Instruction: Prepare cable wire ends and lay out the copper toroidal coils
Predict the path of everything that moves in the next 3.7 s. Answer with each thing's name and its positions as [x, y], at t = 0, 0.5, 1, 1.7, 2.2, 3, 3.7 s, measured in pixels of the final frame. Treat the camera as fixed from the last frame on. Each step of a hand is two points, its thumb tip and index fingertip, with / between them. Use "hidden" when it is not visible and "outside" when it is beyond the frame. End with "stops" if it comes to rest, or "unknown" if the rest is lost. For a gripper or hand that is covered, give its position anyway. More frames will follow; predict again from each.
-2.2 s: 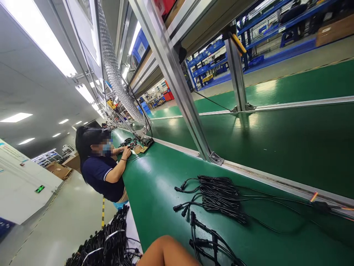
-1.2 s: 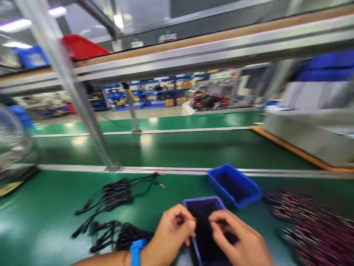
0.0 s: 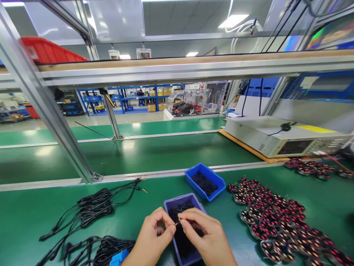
left hand: [179, 223]/[172, 230] [177, 221]/[172, 228] [172, 224]/[168, 227] [177, 223]/[170, 229] [178, 220]/[172, 228] [179, 221]/[173, 229] [180, 226]/[177, 236]
right hand: [182, 218]/[176, 221] [177, 220]/[172, 219] [188, 217]/[176, 218] [185, 223]/[174, 223] [189, 214]/[180, 215] [188, 221]/[173, 218] [181, 217]/[178, 222]

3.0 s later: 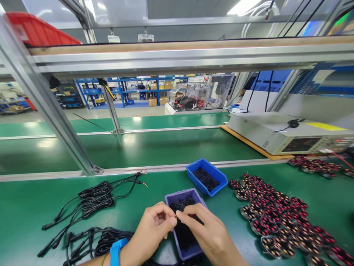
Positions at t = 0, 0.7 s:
left hand: [180, 216]/[174, 223] [181, 221]/[177, 230]
right hand: [189, 217]/[175, 213] [183, 212]/[179, 217]

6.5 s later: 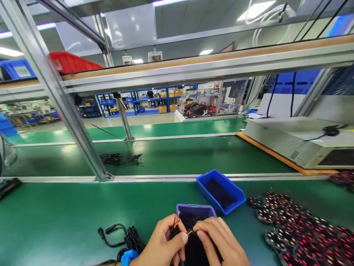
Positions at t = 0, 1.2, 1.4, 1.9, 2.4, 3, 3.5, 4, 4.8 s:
black cable with exposed wire ends: [177, 229] [176, 233] [176, 234] [177, 235] [177, 235] [176, 236] [176, 237] [175, 236] [182, 242]
left hand: [189, 230]/[184, 235] [190, 231]/[183, 241] [190, 231]/[183, 240] [195, 238]/[187, 245] [193, 235]/[186, 243] [192, 233]/[185, 242] [192, 234]/[185, 243] [196, 244]/[185, 248] [190, 228]/[193, 238]

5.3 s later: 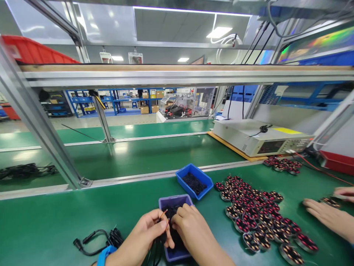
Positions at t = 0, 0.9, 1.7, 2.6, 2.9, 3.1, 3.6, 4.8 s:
black cable with exposed wire ends: [162, 224] [158, 223] [156, 218] [156, 223] [157, 223] [157, 223] [157, 223] [162, 224]
left hand: [170, 218]/[167, 228] [172, 220]/[166, 230] [169, 215]/[163, 224] [171, 219]/[165, 228] [173, 220]/[167, 230] [173, 220]/[167, 230] [173, 220]/[167, 230] [175, 230]/[166, 229]
right hand: [176, 218]/[174, 227] [181, 213]/[174, 221] [175, 211]/[171, 217] [180, 207]/[173, 202] [176, 210]/[172, 209] [177, 210]/[173, 211] [176, 209]/[173, 214] [174, 221]/[174, 231]

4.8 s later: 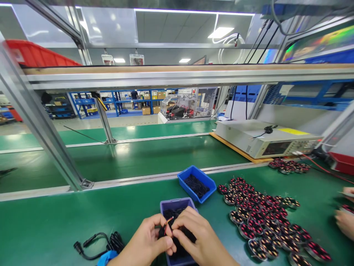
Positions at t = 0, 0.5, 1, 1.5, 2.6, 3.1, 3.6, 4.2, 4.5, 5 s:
left hand: [177, 236]/[167, 235] [167, 249]/[171, 239] [172, 224]/[165, 230] [169, 224]/[165, 230] [170, 226]/[165, 229] [170, 227]/[165, 229] [170, 225]/[164, 229] [170, 226]/[165, 230] [171, 229]/[166, 232] [171, 229]/[166, 230]
right hand: [175, 227]/[175, 237] [180, 238]/[179, 233] [181, 221]/[176, 226] stops

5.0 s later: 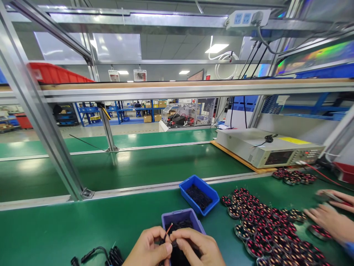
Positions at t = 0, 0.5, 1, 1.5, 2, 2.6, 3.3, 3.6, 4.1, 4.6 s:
black cable with exposed wire ends: [164, 239] [167, 242] [162, 242] [169, 241] [168, 243] [169, 245] [171, 248] [171, 249] [171, 248] [169, 243]
left hand: [173, 243]/[168, 245] [172, 248]/[167, 241] [168, 227]/[168, 237] [174, 239]/[172, 245] [173, 238]/[171, 246] [175, 241]/[171, 252] [175, 243]/[172, 255] [175, 244]/[172, 255] [175, 243]/[172, 254] [173, 237]/[167, 246]
right hand: [177, 238]/[170, 239] [178, 246]/[170, 242] [178, 249]/[177, 246] [180, 239]/[176, 250] [187, 231]/[177, 239] [181, 230]/[178, 220] [176, 232]/[181, 238] [177, 231]/[181, 237] [174, 234]/[178, 240] [174, 241]/[173, 242]

